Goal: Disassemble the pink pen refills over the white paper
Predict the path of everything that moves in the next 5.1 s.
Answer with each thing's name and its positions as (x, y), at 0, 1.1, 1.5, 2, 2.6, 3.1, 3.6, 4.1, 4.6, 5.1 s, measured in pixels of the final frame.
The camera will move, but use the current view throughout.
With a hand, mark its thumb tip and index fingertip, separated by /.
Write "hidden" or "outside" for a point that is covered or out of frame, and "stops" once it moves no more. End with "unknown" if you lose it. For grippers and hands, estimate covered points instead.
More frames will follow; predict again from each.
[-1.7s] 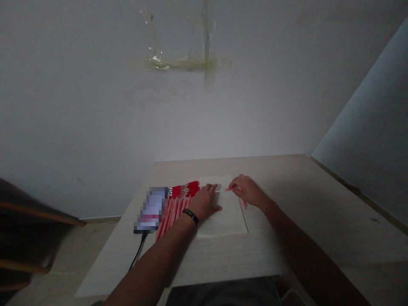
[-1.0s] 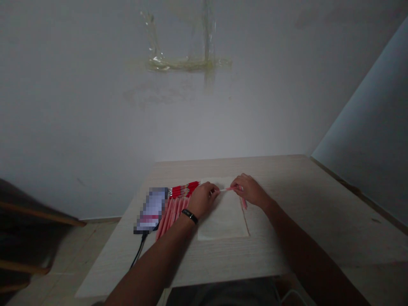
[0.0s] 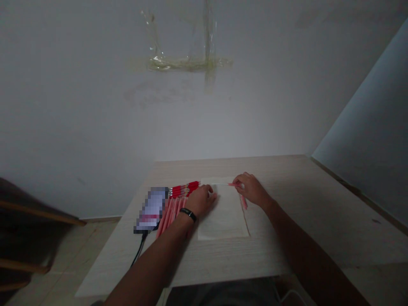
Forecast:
pink pen: (233, 184) (229, 188) (230, 187) (232, 186) (232, 186) (229, 188) (226, 190) stops
left hand: (216, 194)/(212, 193) (214, 191)/(215, 193) (217, 188)/(216, 191) (215, 199)/(215, 195) (213, 194)/(215, 189) (214, 196)/(218, 192) stops
right hand: (238, 186)/(235, 186) (234, 188)/(233, 189) (234, 189)/(232, 189) (235, 188)/(233, 187) (238, 187)/(235, 187) (235, 188)/(232, 188) (231, 187)/(230, 190) stops

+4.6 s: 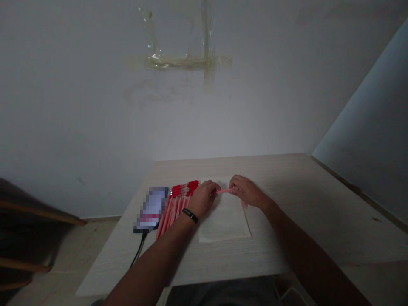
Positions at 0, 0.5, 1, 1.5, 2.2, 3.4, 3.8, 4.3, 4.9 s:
pink pen: (226, 190) (224, 191) (226, 189) (219, 190) (217, 184) (218, 185) (222, 183) (231, 188) (231, 191)
left hand: (215, 194)/(220, 193) (215, 194)/(220, 193) (218, 194)/(221, 192) (220, 190)/(219, 191) (218, 185)/(215, 186) (218, 184)/(218, 183) (218, 183)/(216, 187) (220, 215)/(222, 196) (219, 216)/(222, 195)
right hand: (230, 191)/(231, 191) (229, 189)/(232, 192) (230, 189)/(233, 189) (231, 189)/(228, 180) (232, 193)/(229, 192) (229, 194)/(226, 190) (230, 188)/(227, 179) (230, 185)/(232, 190) (229, 188)/(231, 192)

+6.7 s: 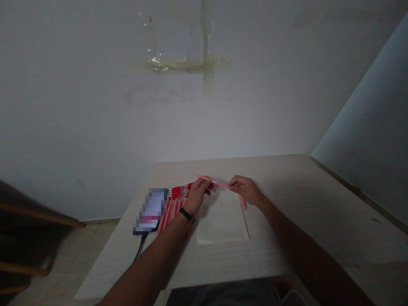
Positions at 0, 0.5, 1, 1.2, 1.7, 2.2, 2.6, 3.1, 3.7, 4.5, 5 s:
pink pen: (217, 183) (216, 183) (217, 183) (217, 183) (219, 187) (245, 185) (248, 193) (247, 194) stops
left hand: (212, 180)/(214, 182) (211, 179)/(213, 182) (212, 179)/(214, 183) (212, 180)/(215, 184) (221, 187)/(223, 187) (223, 204)/(223, 199) stops
right hand: (229, 188)/(228, 188) (229, 188)/(227, 187) (229, 189)/(228, 189) (229, 190)/(228, 189) (225, 197)/(223, 192) (251, 192)/(249, 187) (248, 196)/(247, 188) (249, 195)/(246, 188) (247, 196)/(244, 189) (247, 195)/(247, 194) (244, 197)/(245, 194)

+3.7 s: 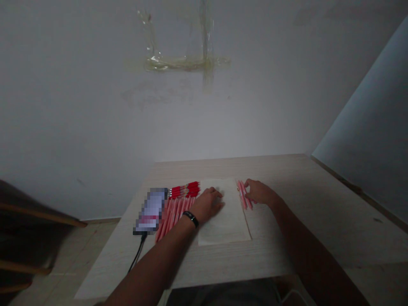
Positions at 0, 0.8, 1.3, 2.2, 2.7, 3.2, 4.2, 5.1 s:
pink pen: (247, 195) (246, 195) (245, 195) (241, 184) stops
pink pen: hidden hidden hidden hidden (194, 222) (191, 218) (221, 186) (222, 194)
left hand: (223, 204)/(222, 199) (223, 204)/(222, 200) (223, 205)/(222, 199) (196, 197)/(196, 197) (196, 198)/(198, 195) (197, 200)/(198, 193) (210, 185)/(208, 188) (218, 195)/(219, 196)
right hand: (248, 196)/(245, 189) (247, 196)/(247, 194) (245, 197)/(245, 194) (242, 192)/(246, 193) (242, 192)/(246, 193) (241, 191)/(245, 193) (232, 183)/(232, 191) (230, 191)/(231, 199)

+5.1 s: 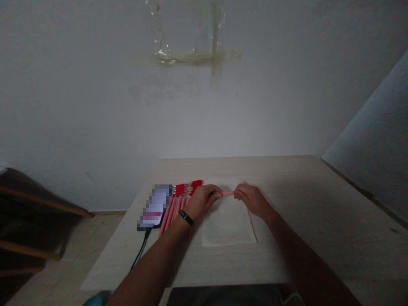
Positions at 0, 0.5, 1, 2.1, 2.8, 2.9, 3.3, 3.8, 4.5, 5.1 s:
pink pen: (227, 194) (229, 203) (227, 200) (226, 199) (228, 196) (227, 197) stops
left hand: (223, 194)/(224, 196) (224, 205)/(224, 205) (220, 201)/(222, 200) (219, 200)/(221, 202) (218, 199)/(220, 199) (218, 199)/(220, 200) (218, 199)/(220, 201) (220, 199)/(220, 195) (220, 199)/(220, 193) (219, 198)/(220, 192)
right hand: (235, 190)/(236, 199) (238, 204)/(240, 209) (234, 198)/(238, 205) (236, 197)/(237, 205) (234, 199)/(235, 195) (236, 196)/(235, 201) (235, 198)/(232, 198) (233, 203)/(233, 202) (232, 204)/(229, 201) (233, 206)/(227, 200)

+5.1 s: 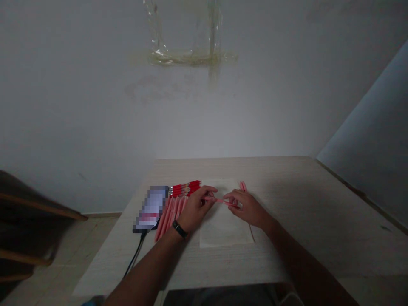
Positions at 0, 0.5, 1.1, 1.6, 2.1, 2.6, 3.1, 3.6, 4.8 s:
pink pen: (224, 201) (233, 199) (233, 197) (233, 198) (232, 200) (228, 203) (231, 198) (239, 191) (230, 199)
white pen refill: hidden (225, 194) (226, 192) (225, 193) (222, 198) (222, 205) (223, 203) (225, 199) (220, 204)
left hand: (216, 199)/(217, 193) (213, 199)/(213, 197) (213, 200)/(213, 192) (213, 202)/(212, 195) (213, 197)/(214, 192) (218, 209)/(221, 205) (215, 209)/(218, 210) (214, 209)/(217, 208) (216, 206)/(218, 206)
right hand: (230, 207)/(224, 201) (236, 203)/(229, 201) (235, 200)/(230, 198) (236, 202)/(229, 199) (235, 204)/(227, 202) (230, 205)/(226, 206) (234, 198)/(229, 199) (241, 193)/(235, 192) (231, 201)/(231, 200)

